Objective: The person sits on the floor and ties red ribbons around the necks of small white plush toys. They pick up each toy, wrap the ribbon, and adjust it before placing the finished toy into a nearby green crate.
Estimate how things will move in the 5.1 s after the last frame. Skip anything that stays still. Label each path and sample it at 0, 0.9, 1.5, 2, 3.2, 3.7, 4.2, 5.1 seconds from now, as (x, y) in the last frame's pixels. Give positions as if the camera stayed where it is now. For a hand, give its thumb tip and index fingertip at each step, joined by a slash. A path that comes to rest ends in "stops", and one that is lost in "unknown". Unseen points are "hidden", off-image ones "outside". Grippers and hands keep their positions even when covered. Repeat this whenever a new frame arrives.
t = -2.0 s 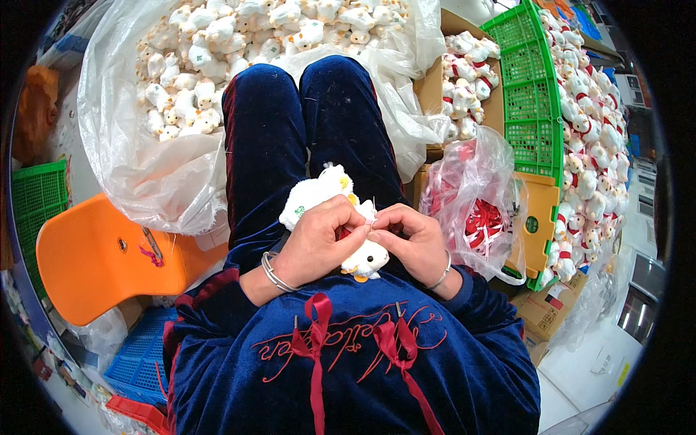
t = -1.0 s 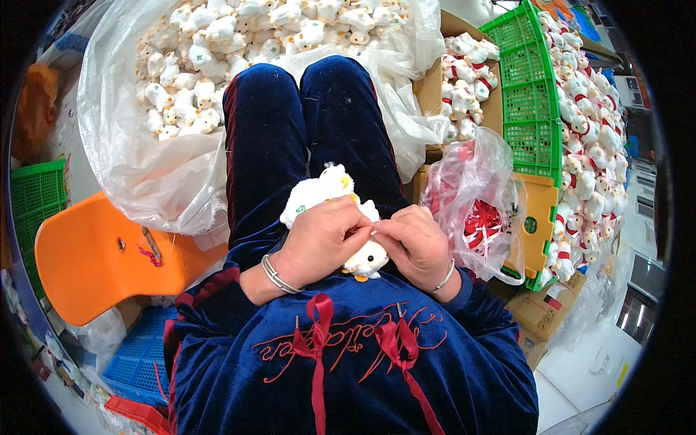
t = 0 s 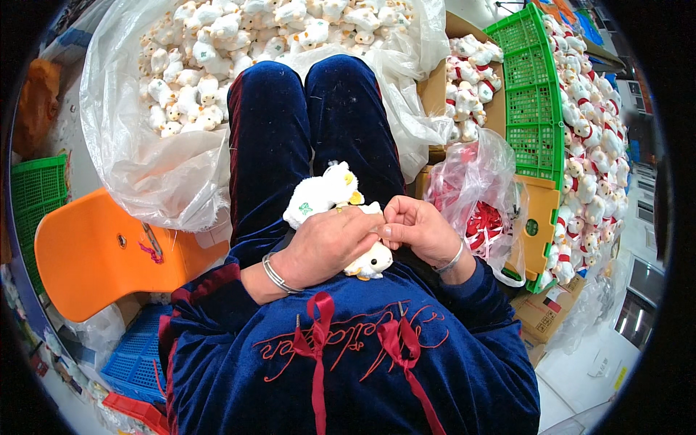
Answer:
thin white ribbon: (381, 231) (380, 232) (383, 238) (382, 226) (375, 230) (381, 235) (383, 233) (393, 224)
left hand: (372, 240)/(374, 230) (366, 237)/(364, 232) (367, 236)/(363, 233) (369, 236)/(365, 234) (370, 237)/(362, 239) (368, 245)/(365, 239) (368, 243)/(363, 239) (368, 246)/(373, 233)
right hand: (381, 230)/(384, 224) (382, 239)/(380, 214) (382, 235)/(380, 225) (390, 229)/(391, 230) (378, 239)/(382, 233) (379, 244)/(384, 242) (381, 244)/(384, 237) (382, 235)/(372, 239)

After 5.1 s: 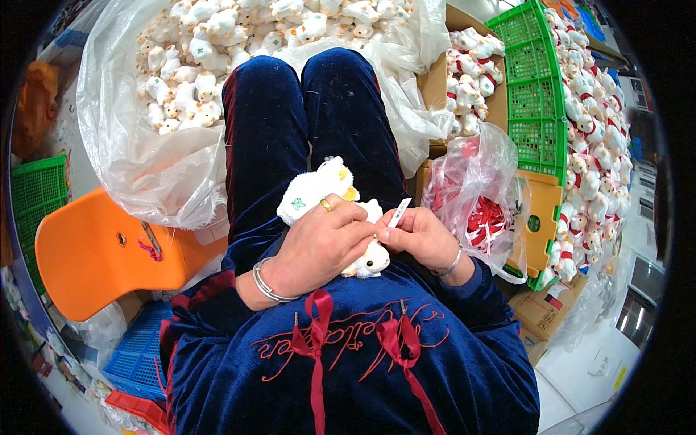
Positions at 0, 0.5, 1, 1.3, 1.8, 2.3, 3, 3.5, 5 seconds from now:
thin white ribbon: (393, 221) (390, 220) (388, 229) (387, 229) (388, 243) (379, 241) (381, 242) (380, 243) (370, 241)
left hand: (367, 243)/(372, 230) (364, 242)/(365, 234) (363, 243)/(365, 238) (363, 244)/(365, 239) (363, 245)/(364, 240) (363, 244)/(365, 238) (363, 245)/(364, 240) (362, 248)/(363, 242) (345, 252)/(346, 241)
right hand: (381, 232)/(371, 235) (375, 232)/(368, 236) (381, 243)/(368, 236) (385, 234)/(377, 235) (400, 250)/(412, 249) (383, 250)/(388, 241) (382, 247)/(387, 244) (383, 253)/(384, 247) (378, 250)/(381, 239)

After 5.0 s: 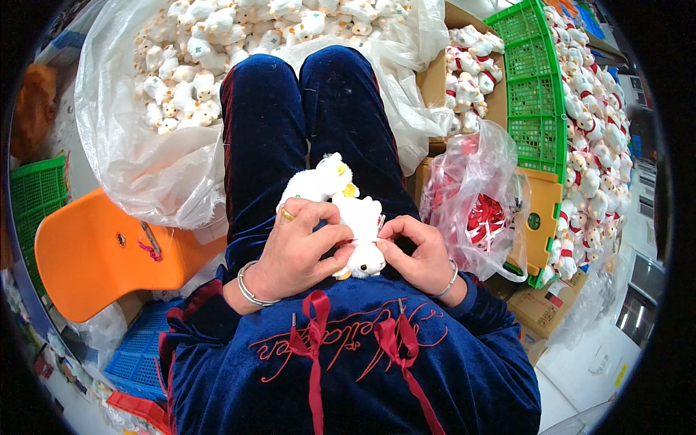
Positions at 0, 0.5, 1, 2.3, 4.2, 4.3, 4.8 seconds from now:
white plush toy with red bib: (360, 237) (359, 236) (356, 235) (354, 232) (367, 220) (356, 195) (306, 116)
thin white ribbon: (370, 239) (370, 241) (373, 241) (375, 225) (346, 200) (341, 168) (303, 103)
left hand: (344, 250)/(345, 239) (348, 249)/(351, 239) (343, 256)/(345, 247) (335, 216)/(329, 210) (329, 221)/(333, 212) (315, 173)/(322, 160) (285, 110)/(287, 75)
right hand: (377, 248)/(380, 237) (379, 249)/(380, 240) (382, 250)/(381, 243) (400, 234)/(386, 235) (380, 232)/(362, 175) (365, 211)/(373, 159) (336, 138)/(342, 125)

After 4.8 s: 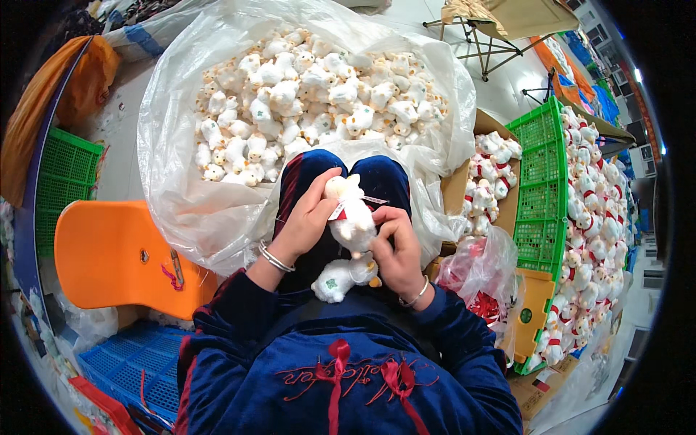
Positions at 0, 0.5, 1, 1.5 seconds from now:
thin white ribbon: (350, 202) (356, 215) (363, 217) (363, 218)
left hand: (335, 204)/(341, 173) (336, 219)/(335, 204) (353, 219)/(348, 218) (352, 218)/(348, 218)
right hand: (371, 236)/(377, 227) (383, 208)/(375, 198) (376, 218)/(372, 213) (373, 219)/(372, 222)

